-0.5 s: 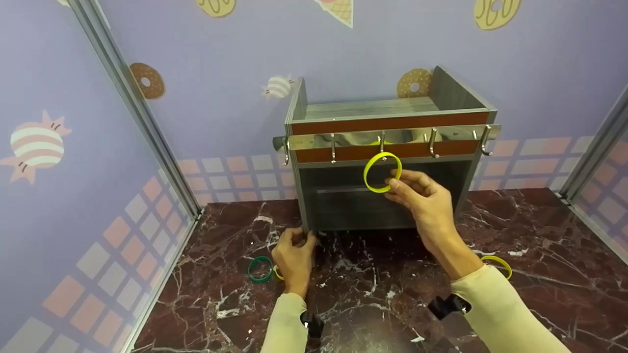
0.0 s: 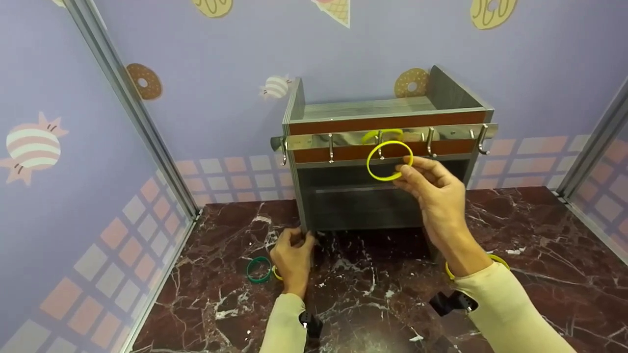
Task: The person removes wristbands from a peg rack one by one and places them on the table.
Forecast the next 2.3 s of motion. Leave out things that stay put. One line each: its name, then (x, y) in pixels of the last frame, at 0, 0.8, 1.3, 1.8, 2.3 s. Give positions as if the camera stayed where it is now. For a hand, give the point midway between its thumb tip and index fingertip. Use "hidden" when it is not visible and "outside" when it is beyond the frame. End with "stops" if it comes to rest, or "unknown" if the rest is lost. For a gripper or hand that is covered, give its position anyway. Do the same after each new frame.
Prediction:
yellow wristband: (390, 161) (424, 171) (474, 198) (522, 216) (536, 241)
right hand: (401, 161) (435, 172) (486, 199) (531, 218) (546, 240)

